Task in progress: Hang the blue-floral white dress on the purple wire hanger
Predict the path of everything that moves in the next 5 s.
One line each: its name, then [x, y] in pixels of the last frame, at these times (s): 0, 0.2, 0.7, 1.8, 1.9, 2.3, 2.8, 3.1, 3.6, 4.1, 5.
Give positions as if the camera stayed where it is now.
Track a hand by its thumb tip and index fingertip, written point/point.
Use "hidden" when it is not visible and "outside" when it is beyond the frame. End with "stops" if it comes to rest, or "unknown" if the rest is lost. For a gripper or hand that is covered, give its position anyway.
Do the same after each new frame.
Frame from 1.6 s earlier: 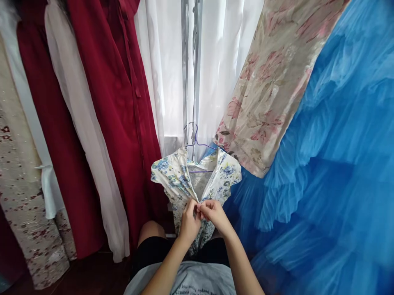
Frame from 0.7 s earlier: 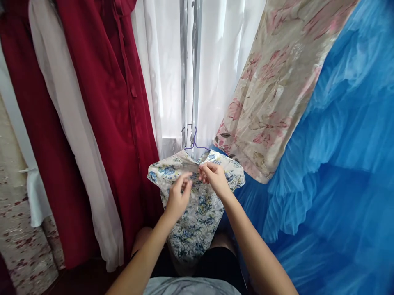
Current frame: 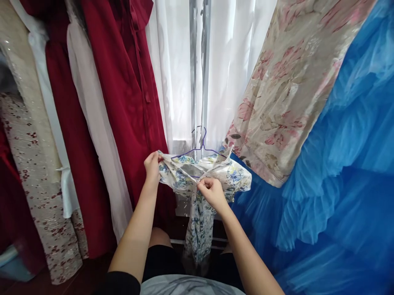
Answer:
blue-floral white dress: [201, 195] [205, 202] [220, 209] [228, 259] [225, 258] [196, 214] [189, 203] [195, 207] [208, 201] [201, 205] [193, 205]
left hand: [159, 152]/[159, 156] [162, 173]/[160, 178] [190, 192]/[191, 193] unknown
right hand: [198, 184]/[202, 192] [195, 190]/[198, 198] [239, 206]/[236, 214] [244, 245]/[237, 231] [241, 249]/[237, 237] [218, 188]/[214, 184] [210, 180]/[209, 181] [228, 174]/[230, 161] [239, 162]/[233, 166] [240, 160]/[228, 170] [266, 283]/[223, 238]

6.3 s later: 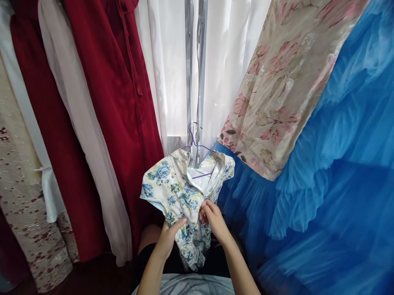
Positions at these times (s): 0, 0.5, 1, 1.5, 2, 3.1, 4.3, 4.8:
blue-floral white dress: [188, 203] [191, 202] [193, 194] [193, 200] [194, 199] [222, 212] [193, 194] [194, 204]
left hand: [185, 218]/[181, 205] [195, 216]/[195, 213] [198, 213]/[198, 218] [187, 152]/[189, 153] [156, 186]/[155, 188] [205, 215]/[197, 221] [155, 149]/[157, 149] [172, 154]/[169, 157]
right hand: [201, 203]/[202, 212] [193, 214]/[195, 223] [193, 154]/[193, 158] [193, 168]/[196, 174] [200, 195]/[199, 203] [239, 175]/[241, 179] unknown

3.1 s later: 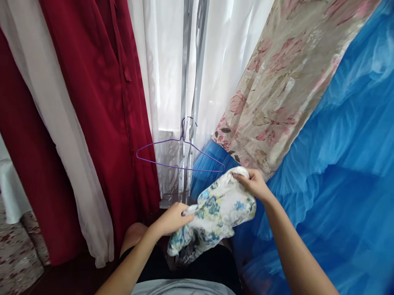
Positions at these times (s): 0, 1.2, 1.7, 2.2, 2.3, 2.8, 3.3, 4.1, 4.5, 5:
blue-floral white dress: [212, 213] [183, 193] [183, 205] [144, 231] [116, 234] [160, 225] [201, 202] [185, 200] [181, 203] [190, 197]
purple wire hanger: [181, 152] [184, 149] [183, 151] [132, 159] [138, 167] [170, 177] [215, 150] [195, 152] stops
left hand: [194, 216]/[186, 222] [143, 143]/[145, 143] [162, 149]/[159, 153] [146, 131]/[147, 154] [160, 134]/[169, 163] [202, 149]/[209, 161] unknown

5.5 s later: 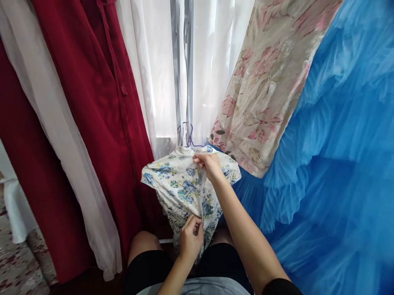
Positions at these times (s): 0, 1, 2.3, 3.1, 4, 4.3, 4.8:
blue-floral white dress: [191, 193] [184, 194] [222, 248] [180, 203] [185, 209] [196, 204] [198, 200]
purple wire hanger: [191, 147] [191, 147] [191, 147] [191, 147] [197, 155] [196, 152] [194, 154]
left hand: [201, 224]/[203, 228] [136, 166]/[136, 174] unknown
right hand: [197, 155]/[196, 160] [187, 189]/[188, 195] [232, 230]/[232, 239] [202, 171]/[202, 175] [212, 189]/[206, 173] [229, 165]/[230, 151] unknown

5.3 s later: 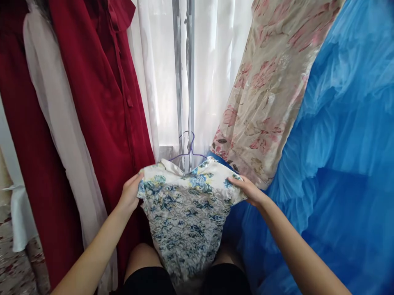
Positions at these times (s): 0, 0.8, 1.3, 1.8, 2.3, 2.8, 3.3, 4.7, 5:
blue-floral white dress: [188, 211] hidden hidden [175, 219] [179, 218] [184, 217] [179, 210] [174, 207] [180, 207]
purple wire hanger: [191, 161] hidden hidden [184, 170] stops
right hand: [228, 170]/[222, 177] [285, 287]/[239, 230] [248, 267]/[224, 255] [193, 226]/[199, 235] [201, 231]/[206, 242] [202, 239]/[207, 248] [189, 205]/[187, 215] [186, 192]/[187, 199] [186, 204]/[185, 209]

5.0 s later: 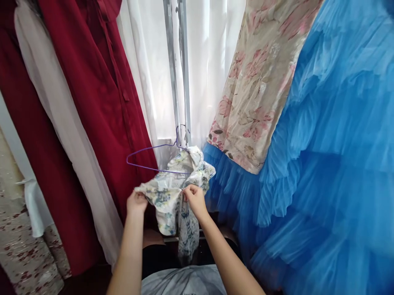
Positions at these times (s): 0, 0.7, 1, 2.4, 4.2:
blue-floral white dress: [180, 193] [197, 236] [221, 222] [188, 198] [191, 190]
purple wire hanger: [172, 157] [172, 157] [172, 157] [179, 154] [197, 143]
left hand: [139, 179]/[139, 188] [197, 201]/[200, 205] [211, 232]/[206, 235] [153, 155]/[151, 152] [151, 177]/[171, 175]
right hand: [186, 190]/[185, 194] [204, 209]/[197, 224] [223, 188]/[225, 194] [207, 155]/[211, 159] [234, 149]/[230, 155]

